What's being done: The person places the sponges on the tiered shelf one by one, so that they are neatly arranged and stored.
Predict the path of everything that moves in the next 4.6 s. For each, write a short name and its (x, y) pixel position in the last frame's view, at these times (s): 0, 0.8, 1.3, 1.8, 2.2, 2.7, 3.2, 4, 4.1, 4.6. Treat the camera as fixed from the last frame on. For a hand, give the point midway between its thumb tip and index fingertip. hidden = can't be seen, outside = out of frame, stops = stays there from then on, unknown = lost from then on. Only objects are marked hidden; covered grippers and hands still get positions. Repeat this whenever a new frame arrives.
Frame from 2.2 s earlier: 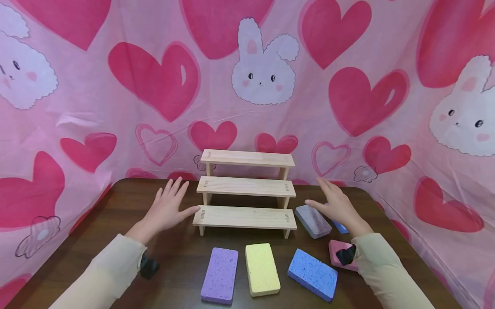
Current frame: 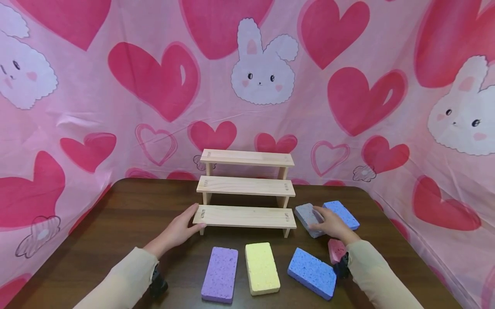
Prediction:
gray sponge: (312, 220) (311, 220) (312, 220) (314, 216) (319, 207) (325, 191) (326, 177) (310, 160) (307, 157) (284, 150)
right hand: (311, 220) (310, 224) (313, 224) (316, 220) (321, 211) (329, 195) (330, 181) (314, 163) (311, 161) (289, 154)

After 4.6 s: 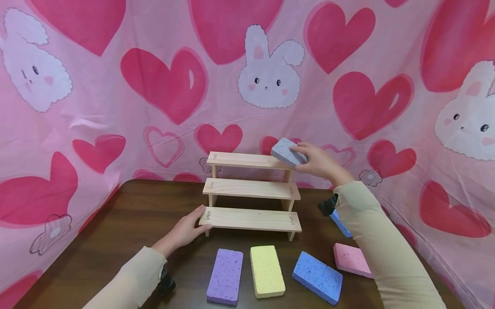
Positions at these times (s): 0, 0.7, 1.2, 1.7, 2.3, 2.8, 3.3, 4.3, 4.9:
gray sponge: (290, 153) (260, 148) (244, 150) (238, 157) (237, 161) (237, 159) (235, 157) stops
right hand: (294, 157) (264, 152) (246, 155) (240, 161) (238, 164) (239, 163) (241, 159) (241, 159) (242, 155)

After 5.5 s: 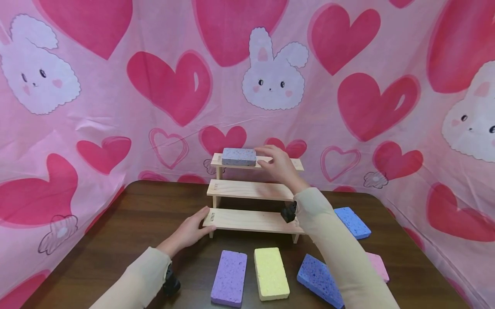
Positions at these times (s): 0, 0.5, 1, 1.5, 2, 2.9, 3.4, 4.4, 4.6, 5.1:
right hand: (256, 155) (270, 158) (285, 166) (302, 170) (318, 172) (340, 183) (351, 195) (353, 219) (353, 223) (353, 229)

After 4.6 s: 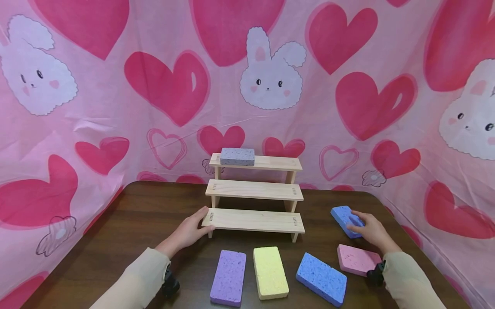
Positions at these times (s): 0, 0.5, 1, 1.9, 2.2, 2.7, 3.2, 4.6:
blue sponge: (349, 221) (349, 222) (349, 222) (350, 216) (351, 211) (348, 198) (343, 187) (311, 167)
right hand: (351, 221) (352, 227) (353, 227) (356, 221) (356, 216) (354, 203) (349, 192) (320, 172)

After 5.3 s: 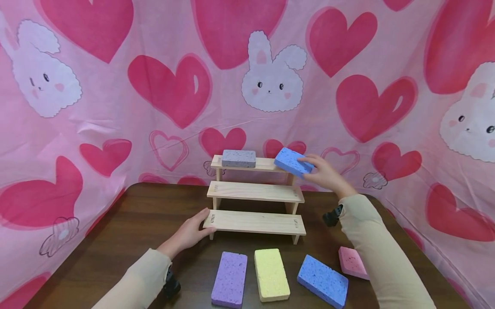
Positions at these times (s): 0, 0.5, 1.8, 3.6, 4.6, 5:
blue sponge: (295, 163) (284, 161) (277, 165) (277, 161) stops
right hand: (301, 169) (291, 166) (283, 169) (284, 164) (295, 163) (306, 172)

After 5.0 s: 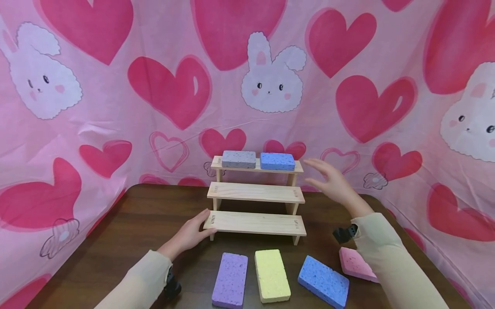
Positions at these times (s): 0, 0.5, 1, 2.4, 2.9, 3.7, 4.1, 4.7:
pink sponge: (359, 265) (359, 265) (359, 265) (359, 265) (364, 265) (364, 264) (361, 260) (355, 246)
right hand: (306, 172) (322, 185) (337, 202) (357, 260) (360, 268) (359, 268) (357, 263) (353, 249)

